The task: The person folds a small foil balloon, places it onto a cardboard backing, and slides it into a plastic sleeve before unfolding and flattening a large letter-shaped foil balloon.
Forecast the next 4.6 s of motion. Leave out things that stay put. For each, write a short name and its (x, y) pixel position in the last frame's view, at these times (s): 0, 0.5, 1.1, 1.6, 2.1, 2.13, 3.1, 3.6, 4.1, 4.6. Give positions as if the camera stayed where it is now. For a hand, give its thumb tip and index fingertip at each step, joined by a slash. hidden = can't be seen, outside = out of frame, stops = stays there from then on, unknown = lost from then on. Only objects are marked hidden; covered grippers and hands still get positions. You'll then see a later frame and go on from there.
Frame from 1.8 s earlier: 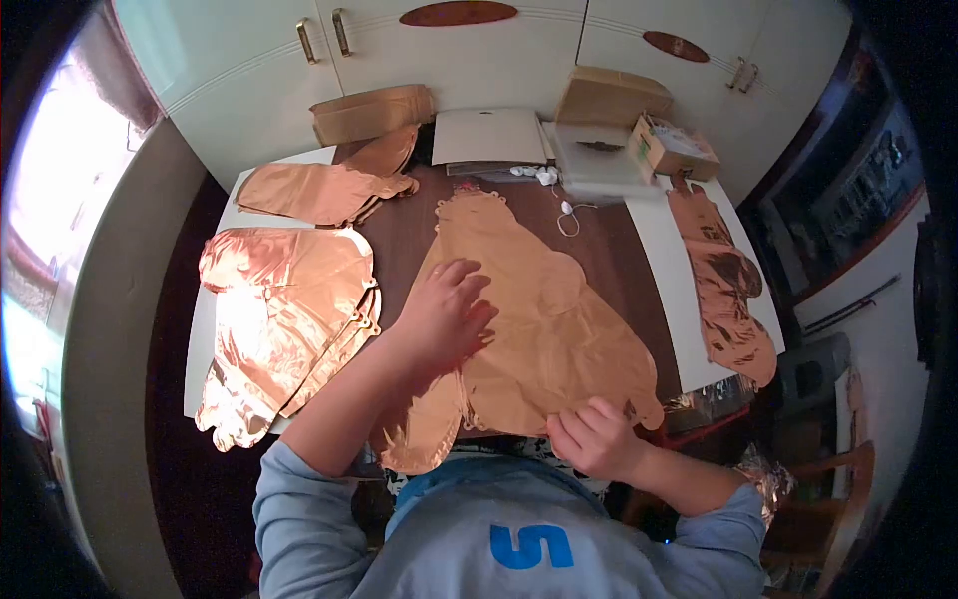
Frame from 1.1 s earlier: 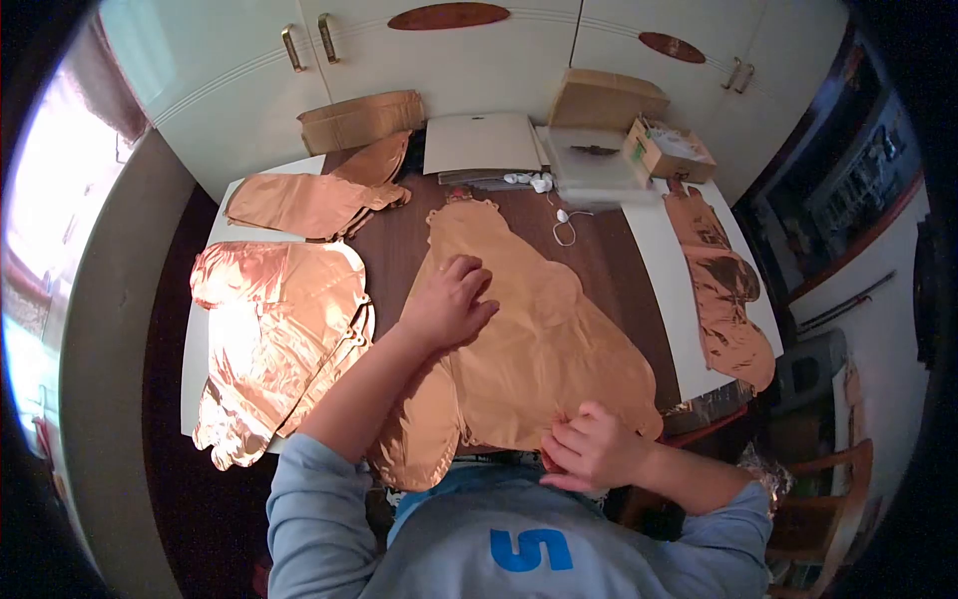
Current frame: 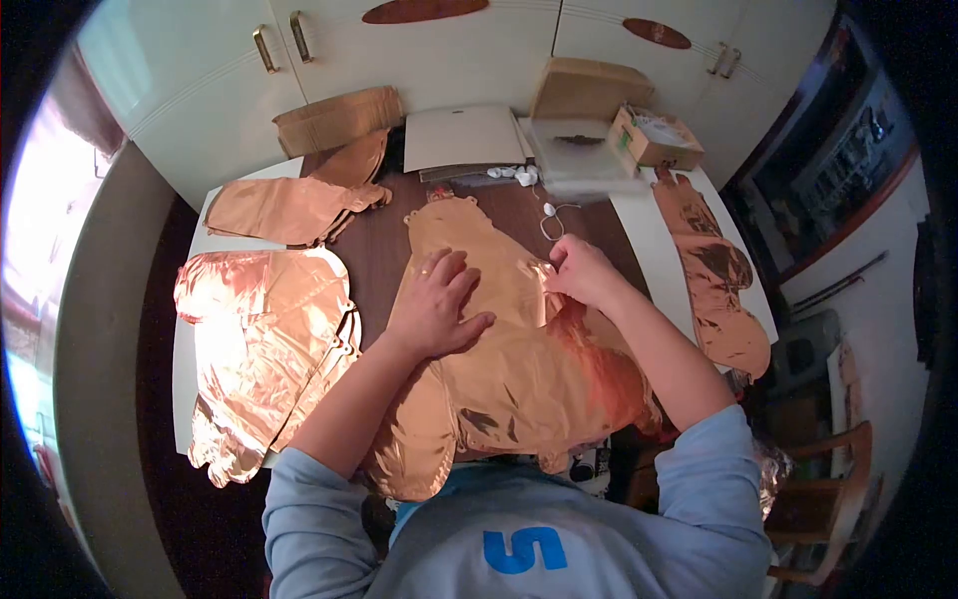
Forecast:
left hand: (487, 316)/(476, 271) (491, 323)/(485, 278) (492, 322)/(486, 277) (489, 320)/(484, 275) (487, 320)/(479, 272) (486, 319)/(479, 272) (494, 354)/(498, 315) stops
right hand: (546, 282)/(555, 264) (537, 289)/(555, 282) (508, 292)/(506, 288) (516, 301)/(508, 268) (510, 307)/(508, 258) (510, 308)/(509, 258) (623, 389)/(632, 393) (598, 420)/(581, 443) (605, 413)/(598, 422) (605, 416)/(599, 421)

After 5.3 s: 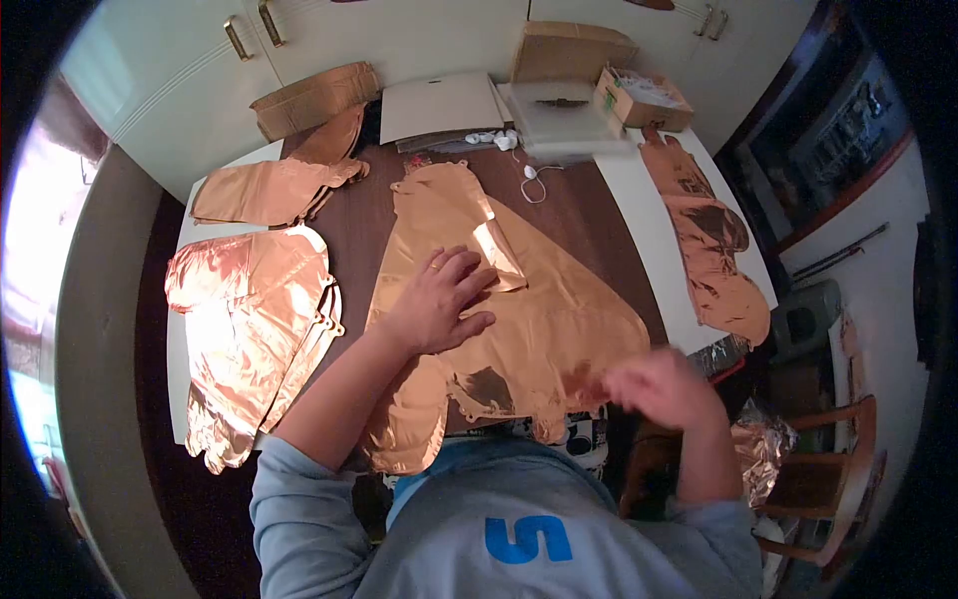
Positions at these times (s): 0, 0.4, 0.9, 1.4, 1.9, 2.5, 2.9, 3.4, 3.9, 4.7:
large rose-gold letter-shaped foil balloon: (491, 319) (485, 314) (480, 316) (480, 317) (475, 318) (471, 315) (472, 314) (471, 312) (473, 314) (479, 314)
left hand: (489, 318)/(494, 272) (477, 311)/(474, 265) (457, 320)/(443, 269) (456, 322)/(443, 269) (457, 322)/(442, 269) (456, 318)/(433, 266) (454, 319)/(433, 267) (479, 320)/(486, 271) (479, 321)/(478, 278) (479, 319)/(479, 278)
right hand: (615, 386)/(613, 387) (511, 265)/(498, 231) (506, 270)/(490, 233) (499, 268)/(485, 231) (492, 271)/(481, 230) (491, 274)/(481, 231) (490, 276)/(481, 231) (489, 277)/(480, 231) (494, 273)/(483, 227) (503, 286)/(491, 232)

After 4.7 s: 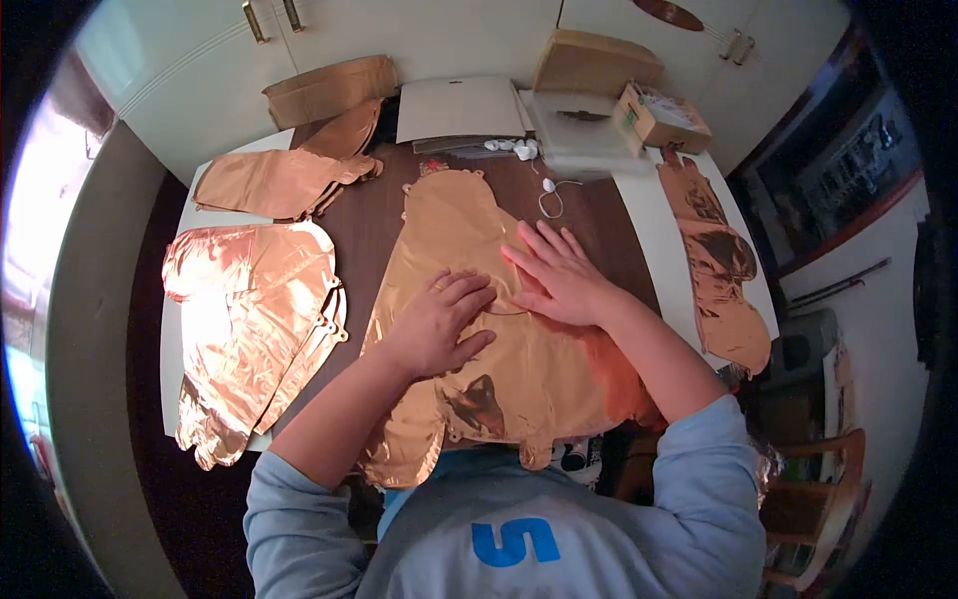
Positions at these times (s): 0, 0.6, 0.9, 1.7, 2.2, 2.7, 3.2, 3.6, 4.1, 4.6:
large rose-gold letter-shaped foil balloon: (488, 329) (492, 331) (494, 335) (510, 350) (503, 345) (493, 338) (493, 333) (493, 334) stops
left hand: (489, 335)/(491, 293) (508, 303)/(518, 269) (504, 322)/(512, 272) (509, 339)/(509, 282) (510, 343)/(509, 279) (507, 343)/(509, 279) (506, 342)/(511, 277) (507, 341)/(512, 276) (514, 345)/(511, 278) (537, 342)/(513, 277)
right hand: (514, 301)/(506, 245) (515, 310)/(509, 241) (517, 312)/(509, 241) (592, 425)/(576, 429) (562, 437)/(567, 425) (564, 423)/(563, 396) (542, 396)/(542, 355) (536, 397)/(539, 354) (529, 401)/(539, 353) (547, 397)/(540, 355)

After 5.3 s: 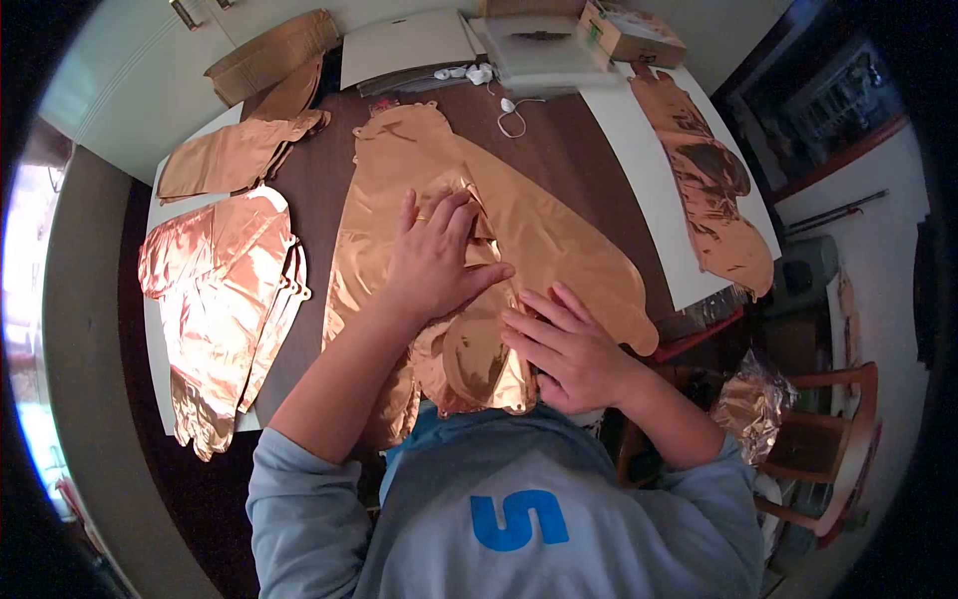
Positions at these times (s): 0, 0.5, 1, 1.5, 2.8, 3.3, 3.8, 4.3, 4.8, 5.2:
large rose-gold letter-shaped foil balloon: (457, 273) (455, 272) (457, 272) (459, 270) (458, 271) (457, 271) (458, 269) (457, 266) (430, 268) (426, 267)
left hand: (508, 273)/(474, 204) (507, 282)/(472, 204) (508, 280)/(471, 204) (510, 282)/(473, 202) (505, 271)/(471, 204) (507, 274)/(472, 203) (507, 275)/(472, 203) (510, 270)/(476, 200) (463, 256)/(453, 196) (483, 259)/(465, 197)
right hand: (541, 373)/(509, 335) (544, 378)/(504, 337) (531, 369)/(517, 340) (543, 374)/(529, 351) (549, 388)/(532, 360) (530, 349)/(525, 318) (598, 385)/(600, 363) (611, 284)/(635, 271) (486, 369)/(494, 345) (496, 275)/(493, 221)

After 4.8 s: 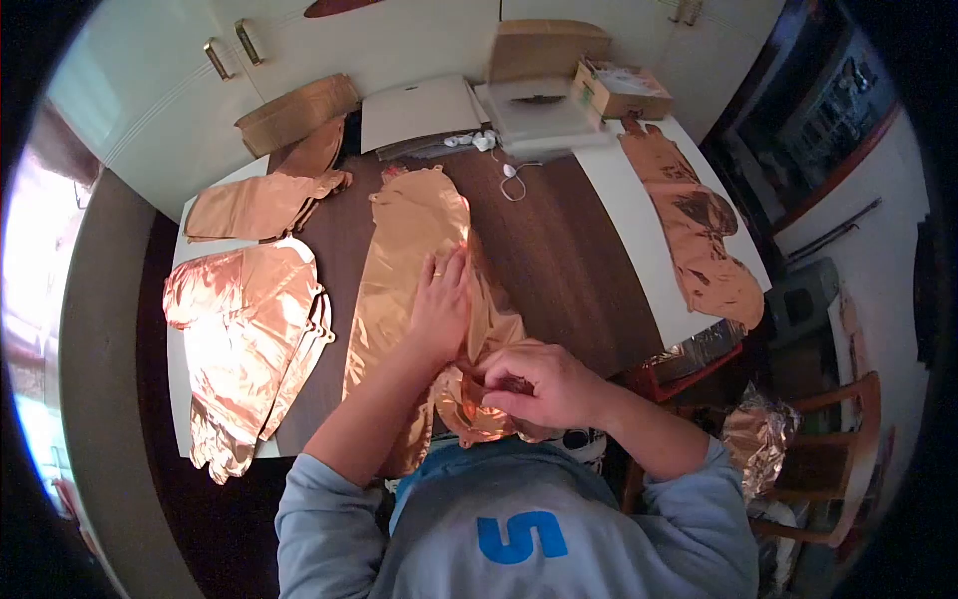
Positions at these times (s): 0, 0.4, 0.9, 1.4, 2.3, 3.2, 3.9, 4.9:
large rose-gold letter-shaped foil balloon: (442, 317) (438, 317) (439, 315) (433, 315) (429, 319) (425, 317) stops
left hand: (471, 308)/(462, 254) (489, 310)/(472, 256) (494, 318)/(479, 258) (464, 315)/(465, 256) (451, 318)/(449, 261) (471, 277)/(474, 247) (461, 269)/(467, 245) (458, 271)/(464, 246)
right hand: (489, 400)/(496, 381) (500, 324)/(496, 277) unknown

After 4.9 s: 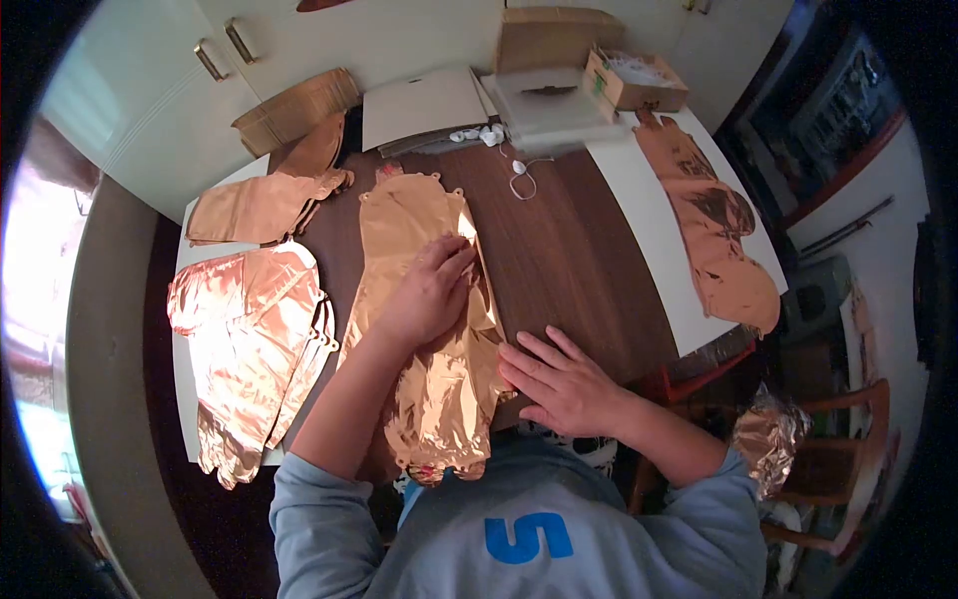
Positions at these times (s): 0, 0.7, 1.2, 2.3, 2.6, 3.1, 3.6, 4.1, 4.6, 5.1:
large rose-gold letter-shaped foil balloon: (427, 323) (438, 321) (444, 317) (444, 316) (446, 315) (445, 318) (438, 321) (424, 330) (435, 330) (453, 317)
left hand: (465, 276)/(472, 250) (474, 249)/(471, 222) (475, 240)/(475, 216) (483, 253)/(468, 217) (485, 255)/(469, 219) (487, 255)/(469, 217) (484, 254)/(467, 213) (418, 287)/(414, 260) (413, 384)/(408, 339) (438, 373)/(425, 319)
right hand: (521, 416)/(504, 369) (531, 403)/(521, 369) (519, 349)/(510, 313) (523, 337)/(506, 300) (514, 330)/(497, 293) (527, 369)/(511, 324) (520, 367)/(509, 329) (493, 358)/(476, 319) (493, 360)/(472, 320) (517, 311)/(504, 266)

